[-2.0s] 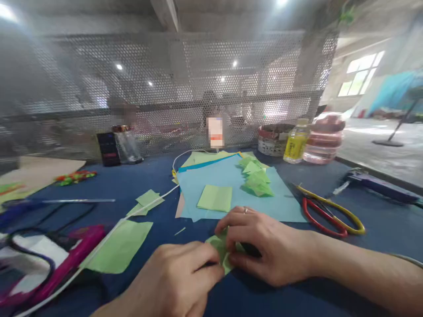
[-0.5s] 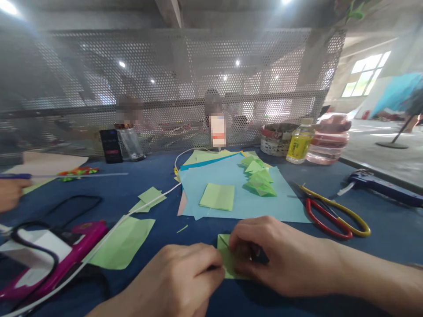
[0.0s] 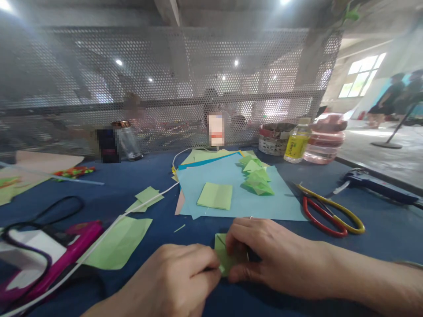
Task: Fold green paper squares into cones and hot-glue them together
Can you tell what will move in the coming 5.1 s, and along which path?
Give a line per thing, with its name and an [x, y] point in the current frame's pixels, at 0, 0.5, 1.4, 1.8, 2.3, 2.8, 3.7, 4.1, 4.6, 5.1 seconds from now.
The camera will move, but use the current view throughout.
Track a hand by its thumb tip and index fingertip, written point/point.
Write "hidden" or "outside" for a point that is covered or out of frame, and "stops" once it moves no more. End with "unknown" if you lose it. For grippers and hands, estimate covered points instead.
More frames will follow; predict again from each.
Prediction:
left hand: [205, 271]/[221, 284] [203, 276]/[229, 285] [199, 277]/[228, 287] [200, 272]/[221, 285] [202, 272]/[222, 288] [218, 274]/[223, 292] [210, 275]/[218, 292] stops
right hand: [231, 279]/[235, 259] [233, 272]/[238, 264] [240, 263]/[236, 276] [237, 262]/[241, 281] [240, 263]/[238, 282] [247, 267]/[227, 278] [257, 276]/[255, 283] [259, 275]/[260, 283] [250, 260]/[244, 273] [253, 254]/[241, 259]

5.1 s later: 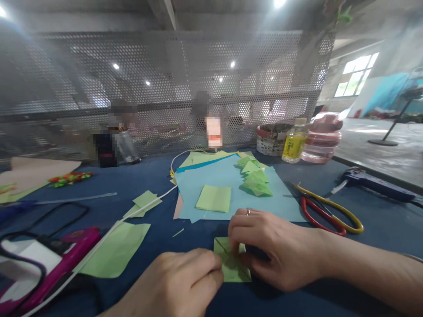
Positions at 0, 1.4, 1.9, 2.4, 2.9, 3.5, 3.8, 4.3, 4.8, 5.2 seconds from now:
green origami paper: [230, 261] [222, 248] [223, 248] [224, 248] [223, 249] [224, 247] [223, 246] [226, 248] [228, 250] [232, 250]
left hand: [208, 279]/[225, 284] [213, 274]/[221, 285] [219, 278]/[218, 286] [216, 277]/[217, 285] [214, 275]/[218, 283] [219, 275]/[221, 277] [215, 279]/[218, 280] [216, 277]/[219, 276] [217, 277]/[218, 280] [225, 279]/[234, 260]
right hand: [252, 257]/[239, 263] [240, 257]/[231, 263] [242, 257]/[232, 262] [239, 254]/[229, 265] [242, 253]/[232, 270] [243, 253]/[231, 273] [254, 256]/[232, 276] [251, 256]/[244, 276] [253, 239]/[224, 246] [242, 242]/[236, 252]

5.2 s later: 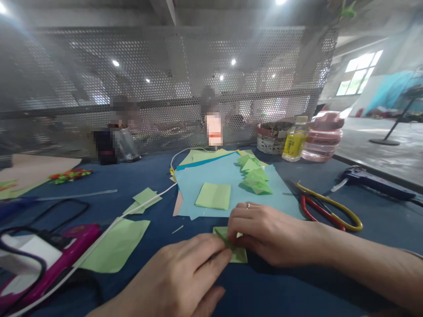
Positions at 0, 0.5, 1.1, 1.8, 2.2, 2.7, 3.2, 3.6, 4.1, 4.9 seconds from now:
left hand: [224, 274]/[233, 256] [224, 273]/[226, 267] [223, 279]/[234, 262] [222, 292]/[233, 267] [240, 282]/[245, 254] [231, 292]/[231, 277] [227, 270]/[229, 259] [222, 277]/[226, 271] [236, 278]/[243, 252] [223, 280]/[229, 266]
right hand: [241, 239]/[236, 248] [247, 247]/[226, 257] [252, 246]/[237, 265] [259, 250]/[246, 273] [258, 250]/[249, 267] [251, 229]/[225, 238] [244, 242]/[235, 251] [245, 243]/[235, 255] [247, 243]/[232, 260] [247, 245]/[235, 264]

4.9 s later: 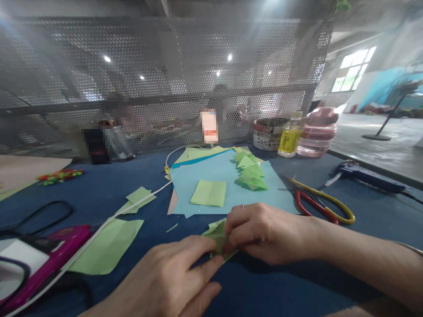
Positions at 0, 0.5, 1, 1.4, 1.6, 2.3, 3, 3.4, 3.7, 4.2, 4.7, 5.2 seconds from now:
green origami paper: [220, 239] [220, 239] [221, 241] [221, 242] [222, 240] [224, 252] [215, 246] [215, 247] [214, 247] [214, 240] stops
left hand: [216, 278]/[223, 262] [213, 279]/[226, 264] [212, 276]/[224, 266] [213, 279]/[222, 268] [215, 276]/[221, 266] [202, 247]/[218, 237] [195, 240]/[208, 249] [201, 250]/[209, 263] [204, 254]/[206, 268] [202, 238]/[193, 258] [201, 239]/[200, 245] [204, 242]/[206, 250]
right hand: [241, 241]/[229, 260] [248, 244]/[230, 264] [249, 250]/[240, 263] [251, 249]/[243, 262] [249, 233]/[238, 249] [234, 238]/[233, 232] [233, 234]/[229, 246] [233, 239]/[232, 257] [231, 250]/[230, 261] [220, 235]/[218, 229] [219, 240]/[219, 234] [220, 242]/[225, 239]

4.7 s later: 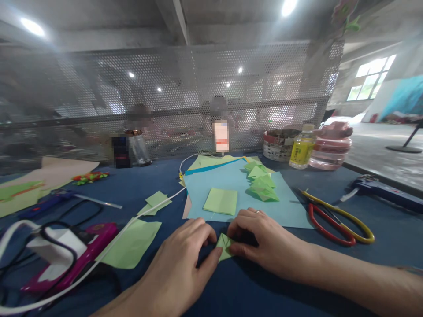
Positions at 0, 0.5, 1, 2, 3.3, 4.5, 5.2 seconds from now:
green origami paper: [225, 247] [226, 249] [226, 248] [226, 245] [229, 245] [227, 236] [224, 257]
left hand: [215, 245]/[214, 250] [218, 247]/[220, 255] [215, 244]/[222, 253] [220, 244]/[226, 246] [231, 251]/[220, 269] [215, 238]/[204, 261] [220, 245]/[220, 250]
right hand: [232, 248]/[231, 242] [233, 249]/[237, 247] [233, 246]/[233, 247] [233, 238]/[235, 244] [232, 252]/[243, 261] [236, 244]/[236, 246] [233, 258]/[230, 253]

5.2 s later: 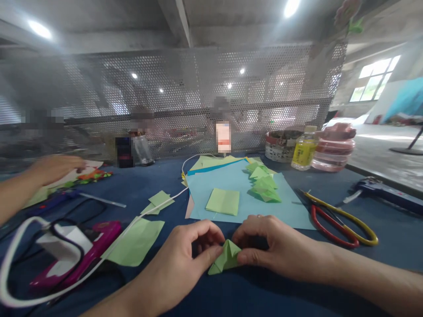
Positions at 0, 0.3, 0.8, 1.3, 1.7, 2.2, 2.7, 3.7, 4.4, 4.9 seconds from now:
green origami paper: [227, 256] [229, 258] [230, 259] [231, 261] [232, 262] [233, 264] [234, 264] [231, 261] stops
left hand: [223, 244]/[223, 249] [223, 246]/[224, 251] [223, 247]/[224, 251] [224, 259]/[230, 246] [220, 259]/[229, 250] [223, 255]/[228, 264] [222, 254]/[228, 265] [220, 257]/[224, 276] [217, 266]/[226, 280] [225, 268]/[227, 285]
right hand: [236, 258]/[233, 253] [239, 252]/[238, 246] [239, 254]/[238, 249] [240, 255]/[238, 250] [243, 256]/[240, 255] [245, 257]/[239, 260] [247, 254]/[237, 261] [242, 254]/[245, 273] [253, 254]/[249, 274] [253, 259]/[256, 277]

